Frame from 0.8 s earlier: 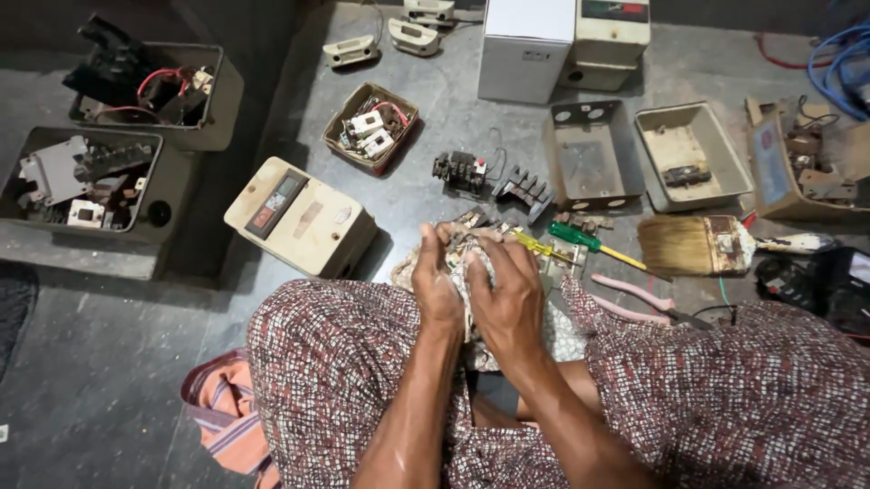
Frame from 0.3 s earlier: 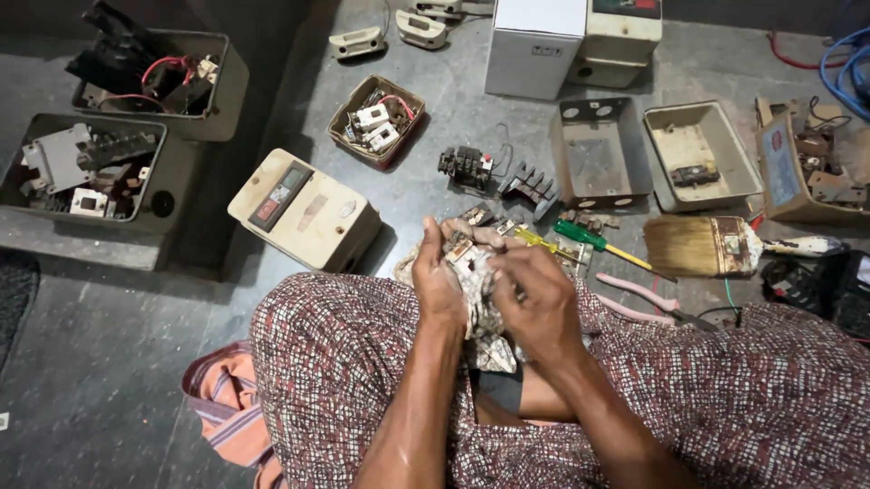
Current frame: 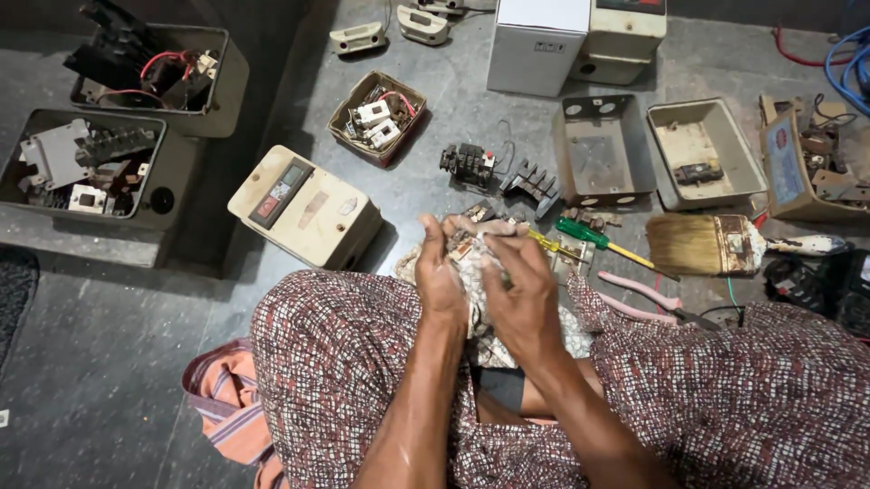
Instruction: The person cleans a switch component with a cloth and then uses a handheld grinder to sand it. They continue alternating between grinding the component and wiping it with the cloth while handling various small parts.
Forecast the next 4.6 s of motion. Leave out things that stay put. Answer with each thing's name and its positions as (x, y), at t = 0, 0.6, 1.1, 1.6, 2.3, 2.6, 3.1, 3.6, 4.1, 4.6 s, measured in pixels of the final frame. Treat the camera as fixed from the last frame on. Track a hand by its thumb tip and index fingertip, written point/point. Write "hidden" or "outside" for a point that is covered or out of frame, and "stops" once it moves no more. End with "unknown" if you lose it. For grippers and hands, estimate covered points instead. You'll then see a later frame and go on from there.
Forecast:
dirty white patterned cloth: (472, 285) (467, 280) (469, 287) (473, 277) (476, 268) (477, 283) (472, 270) (466, 275) (507, 297) (488, 294)
left hand: (420, 214)/(467, 224) (436, 215)/(467, 240) (418, 217)/(461, 234) (402, 217)/(448, 236) (451, 213)/(453, 221) (464, 214)/(460, 217) (467, 235)/(458, 213) (468, 234)/(462, 212) (446, 245)/(462, 211) (467, 236)/(459, 239)
right hand: (487, 265)/(486, 239) (478, 273)/(474, 261) (489, 266)/(490, 254) (463, 281)/(483, 253) (466, 265)/(485, 251) (482, 277)/(488, 279) (487, 277)/(485, 256) (483, 287)/(469, 261) (527, 271)/(520, 256) (496, 244)/(500, 236)

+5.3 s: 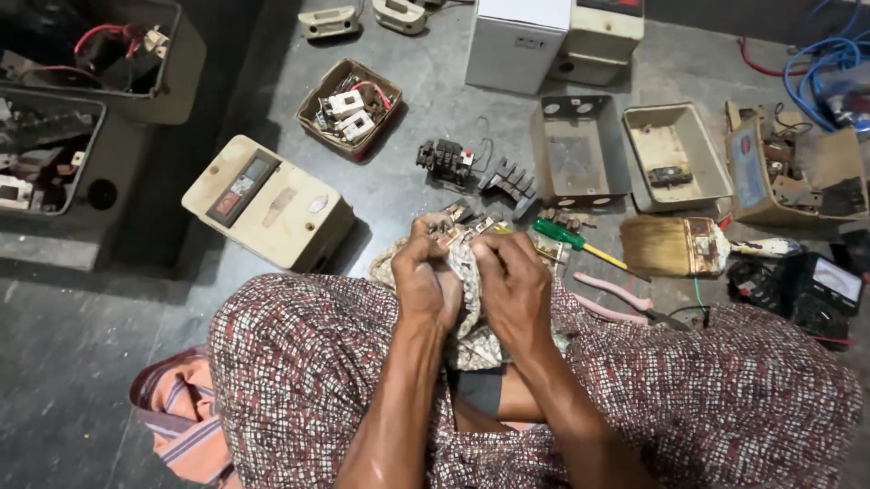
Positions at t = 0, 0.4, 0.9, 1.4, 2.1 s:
small white switch component: (449, 240) (461, 252) (459, 237) (459, 239) (461, 223)
dirty white patterned cloth: (468, 299) (470, 312) (468, 316) (480, 296) (481, 294)
green-handled screwdriver with yellow shaft: (582, 243) (582, 243) (582, 243) (572, 238) (616, 219)
left hand: (434, 245)/(439, 223) (449, 242)/(445, 218) (458, 259)/(455, 212) (470, 256)/(454, 214) (471, 241)/(459, 201)
right hand: (474, 250)/(476, 239) (483, 265)/(476, 245) (476, 256)/(480, 240) (578, 238)/(570, 228) (600, 229)/(602, 226)

